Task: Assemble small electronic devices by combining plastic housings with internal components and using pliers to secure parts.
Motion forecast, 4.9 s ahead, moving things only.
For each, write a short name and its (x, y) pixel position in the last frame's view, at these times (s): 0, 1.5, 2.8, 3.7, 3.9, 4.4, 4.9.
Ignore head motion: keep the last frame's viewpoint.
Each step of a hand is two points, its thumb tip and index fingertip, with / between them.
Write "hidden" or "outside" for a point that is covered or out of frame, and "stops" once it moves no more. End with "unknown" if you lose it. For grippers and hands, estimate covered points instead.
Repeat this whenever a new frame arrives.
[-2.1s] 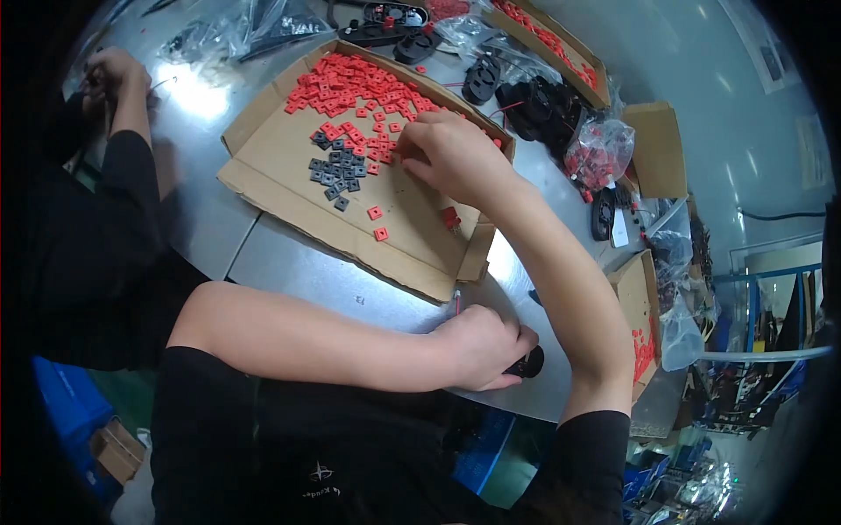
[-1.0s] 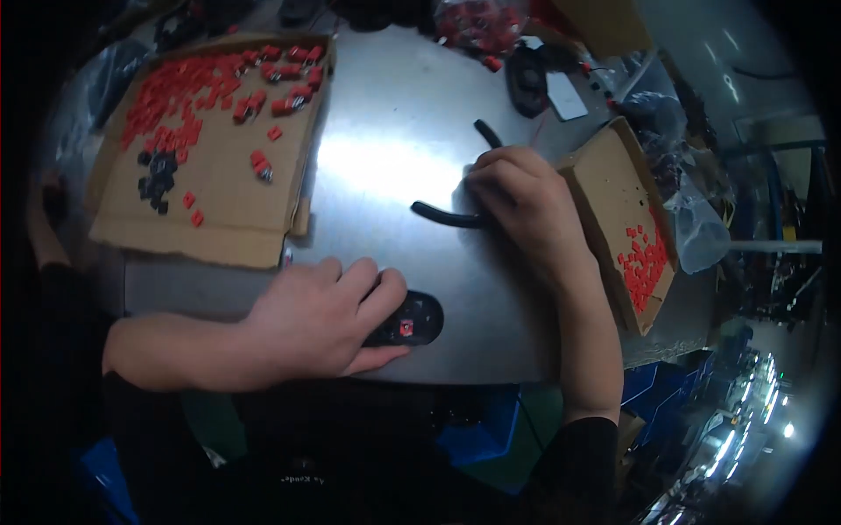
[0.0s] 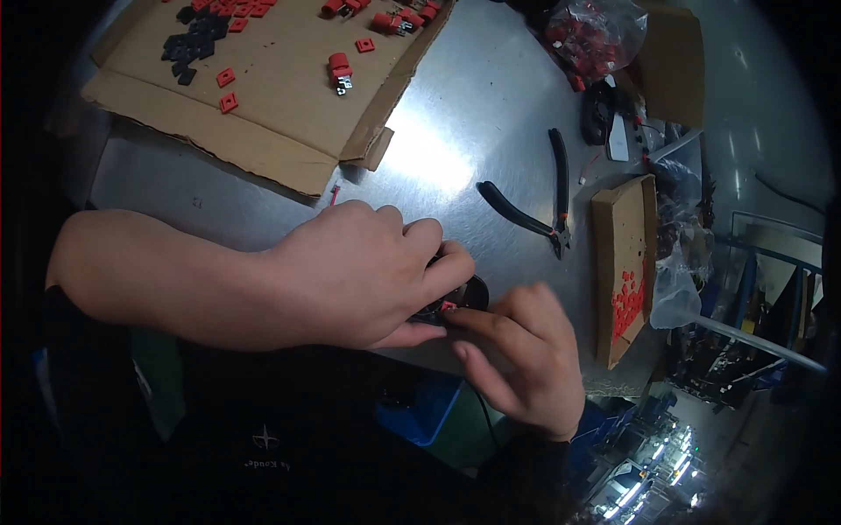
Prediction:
black oval fan housing: (444, 291) (465, 293) (464, 304) (459, 302) (465, 302) (463, 292) (472, 294)
black-handled pliers: (539, 210) (539, 343) (587, 336) (609, 309) (587, 328) (565, 383) (601, 354)
small red square plate: (449, 306) hidden hidden hidden (460, 305) (461, 305) (466, 300)
left hand: (416, 327)/(422, 258) (438, 314)/(440, 249) (437, 318)/(437, 256) (433, 316)/(426, 257) (436, 316)/(435, 252) stops
right hand: (466, 346)/(464, 315) outside/(613, 260) (686, 389)/(581, 360) (715, 364)/(592, 350) (713, 414)/(617, 292) (606, 509)/(549, 363) (674, 467)/(632, 348)

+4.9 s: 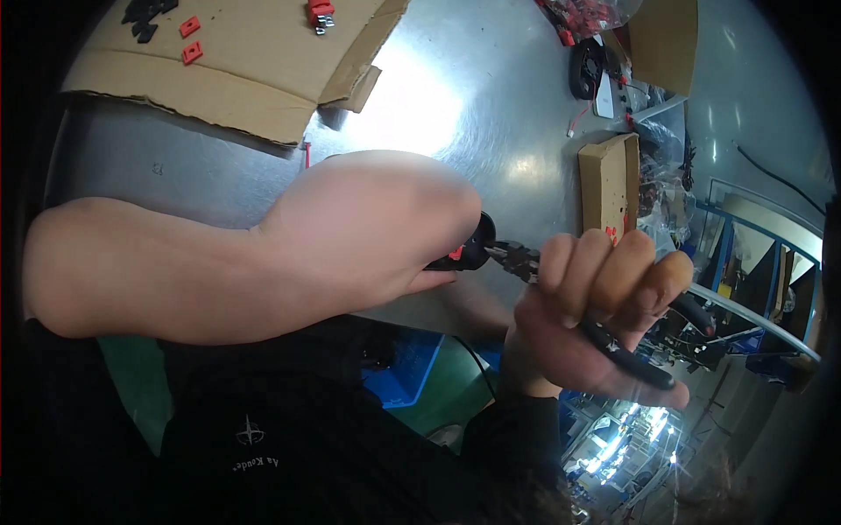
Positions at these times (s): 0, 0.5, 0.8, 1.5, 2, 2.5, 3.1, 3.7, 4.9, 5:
black oval fan housing: (463, 247) (457, 247) (448, 238) (458, 237) (451, 232) (456, 233) (462, 239) hidden (430, 219) (429, 222)
black-handled pliers: (607, 308) (589, 344) (591, 338) (585, 295) (586, 291) (577, 293) (575, 286) (576, 337) (602, 283) (617, 289)
left hand: (424, 267)/(424, 197) (413, 272)/(431, 199) (428, 269)/(431, 193) (426, 265)/(426, 192) (425, 263)/(429, 190) (423, 261)/(430, 189) (442, 250)/(428, 187) (426, 229)/(424, 195) (411, 246)/(450, 188) (413, 251)/(453, 191)
right hand: (686, 423)/(645, 302) (661, 427)/(559, 326) (662, 424)/(564, 323) (683, 412)/(605, 283) (699, 388)/(617, 255) (691, 405)/(613, 248) (684, 409)/(579, 258) (600, 389)/(503, 350) (696, 375)/(660, 160) (697, 390)/(659, 169)

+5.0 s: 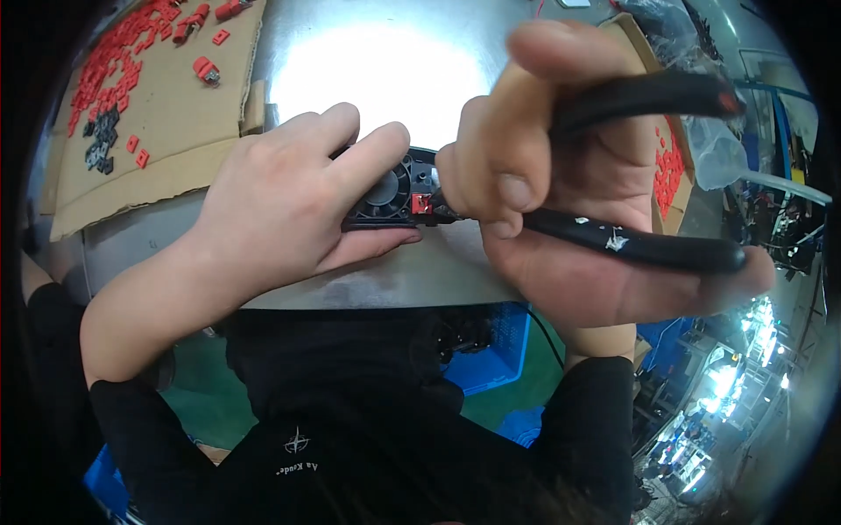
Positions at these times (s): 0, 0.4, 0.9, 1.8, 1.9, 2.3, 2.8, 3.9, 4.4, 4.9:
black oval fan housing: (388, 192) (376, 213) (385, 210) (403, 205) (407, 205) (423, 194) (417, 188) (393, 237) (408, 233) (408, 232)
black-handled pliers: (578, 184) (588, 204) (473, 257) (559, 175) (542, 168) (522, 212) (564, 194) (527, 277) (317, 314) (459, 290)
small red square plate: (420, 203) hidden hidden (432, 211) (434, 210) (445, 190) (434, 189) (418, 242) (424, 235) (423, 238)
left hand: (389, 228)/(394, 151) (390, 236)/(406, 145) (449, 269)/(482, 253) (379, 247)/(384, 166) (380, 248)/(386, 168) (405, 244)/(394, 160) (413, 240)/(385, 180) (382, 274)/(393, 196) (390, 265)/(402, 187) (381, 259)/(387, 199)
right hand: (793, 341)/outside (700, 275)/outside (394, 339)/(264, 321) (798, 316)/(559, 46) (791, 324)/(537, 50) (700, 448)/(521, 143) (729, 328)/(597, 110) (687, 443)/(570, 152) (317, 431)/(368, 209) (642, 502)/(409, 192)

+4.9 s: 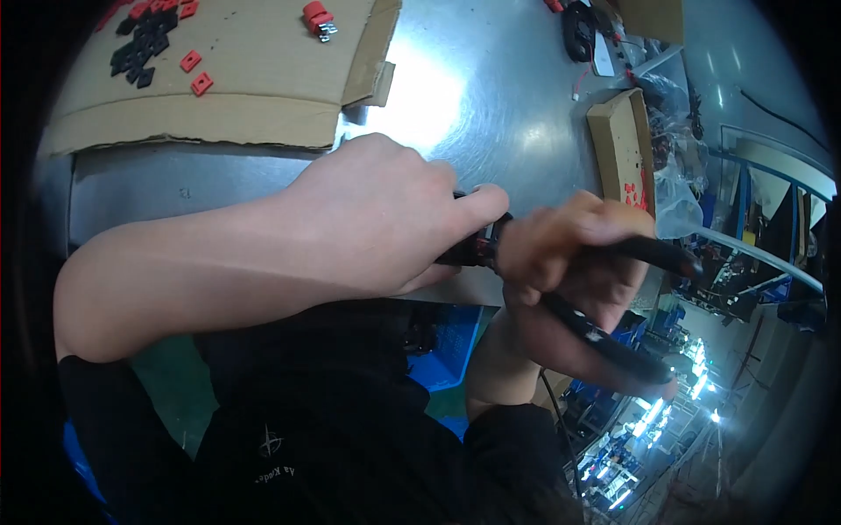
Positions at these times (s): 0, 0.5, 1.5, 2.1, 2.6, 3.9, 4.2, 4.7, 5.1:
black-handled pliers: (591, 291) (594, 312) (621, 221) (555, 150) (525, 116) (509, 106) stops
black oval fan housing: hidden hidden hidden hidden hidden (305, 139) (440, 69) (464, 108) (506, 147)
red terminal post with metal tab: hidden hidden hidden hidden hidden hidden (495, 158) (458, 180) (436, 184)
left hand: (437, 258)/(457, 208) (417, 268)/(472, 204) (432, 259)/(458, 195) unknown
right hand: (670, 407)/(585, 232) (662, 414)/(664, 263) (689, 264)/(656, 175) (625, 155)/(573, 106) (492, 128)/(546, 75) (513, 132)/(533, 123) (489, 180)/(503, 140) (448, 203)/(476, 180) (442, 202)/(480, 195)

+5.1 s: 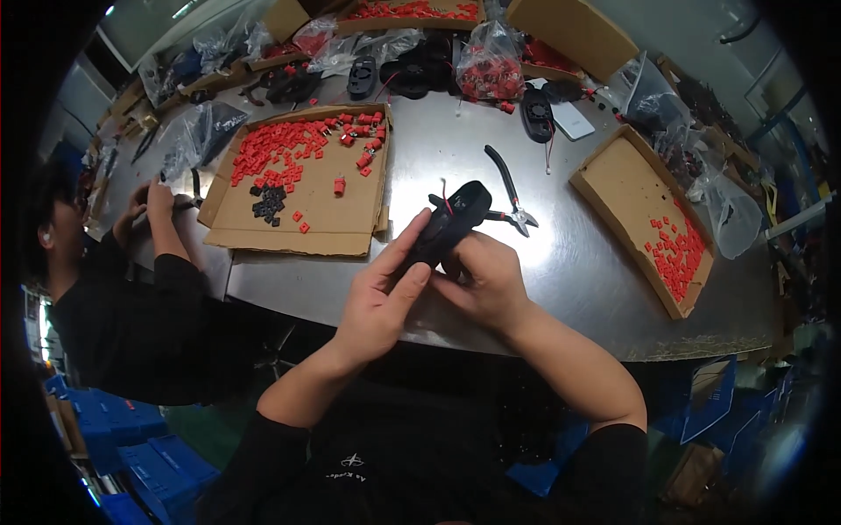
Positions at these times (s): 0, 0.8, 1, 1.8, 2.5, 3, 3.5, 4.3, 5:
black oval fan housing: (445, 231) (414, 291) (413, 287) (421, 288) (424, 290) (431, 284) stops
red terminal post with metal tab: (413, 263) (402, 275) (400, 278) (408, 280) (414, 283) (414, 279) stops
left hand: (420, 264)/(423, 215) (396, 317)/(408, 269) (395, 318)/(391, 253) (380, 294)/(395, 259) (412, 314)/(409, 264) (426, 308)/(418, 265) (422, 306)/(415, 265) (417, 309)/(414, 261) (415, 310)/(410, 266)
right hand: (425, 274)/(442, 264) (424, 312)/(411, 257) (427, 317)/(419, 261) (424, 316)/(424, 261) (434, 317)/(434, 262) (328, 188)/(315, 177) (376, 162)/(376, 149) (455, 196)/(455, 181) (459, 208)/(460, 196)

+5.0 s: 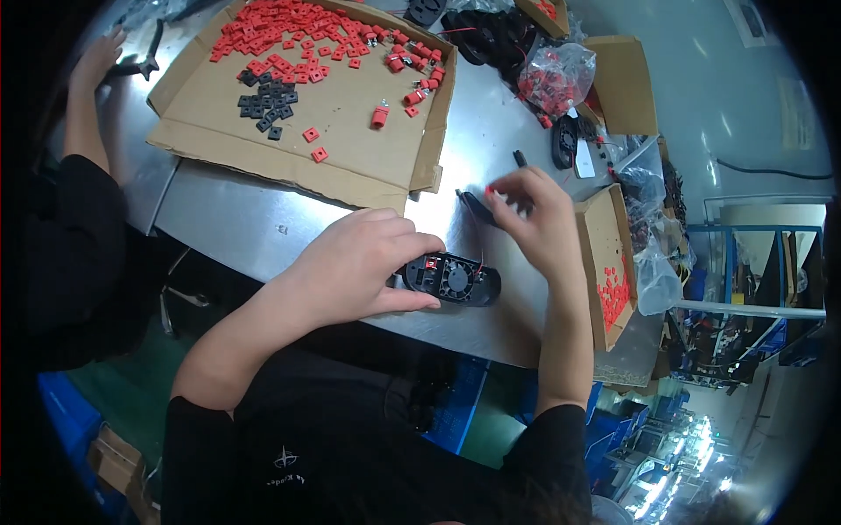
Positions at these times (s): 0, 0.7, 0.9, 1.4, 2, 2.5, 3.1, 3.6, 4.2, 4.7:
black-handled pliers: (497, 205) (497, 205) (497, 205) (497, 205) (497, 205) (497, 205) (497, 205) (523, 179) (481, 268) (465, 266)
black oval fan housing: (451, 280) (430, 281) (422, 281) (424, 281) (427, 282) (431, 281) (441, 279) (449, 275) (441, 275) (437, 277)
small red square plate: (490, 192) (444, 262) (432, 266) (437, 266) (440, 265) (437, 264) (432, 263) (432, 260) (434, 260) (436, 266)
right hand: (489, 205)/(494, 193) (448, 274)/(454, 265) (442, 278)/(445, 268) (446, 275)/(450, 269) (445, 273)/(453, 268) (449, 277)/(456, 268) (473, 284)/(469, 249) (511, 185)/(538, 143) (608, 367)/(553, 168) (583, 375)/(539, 191)

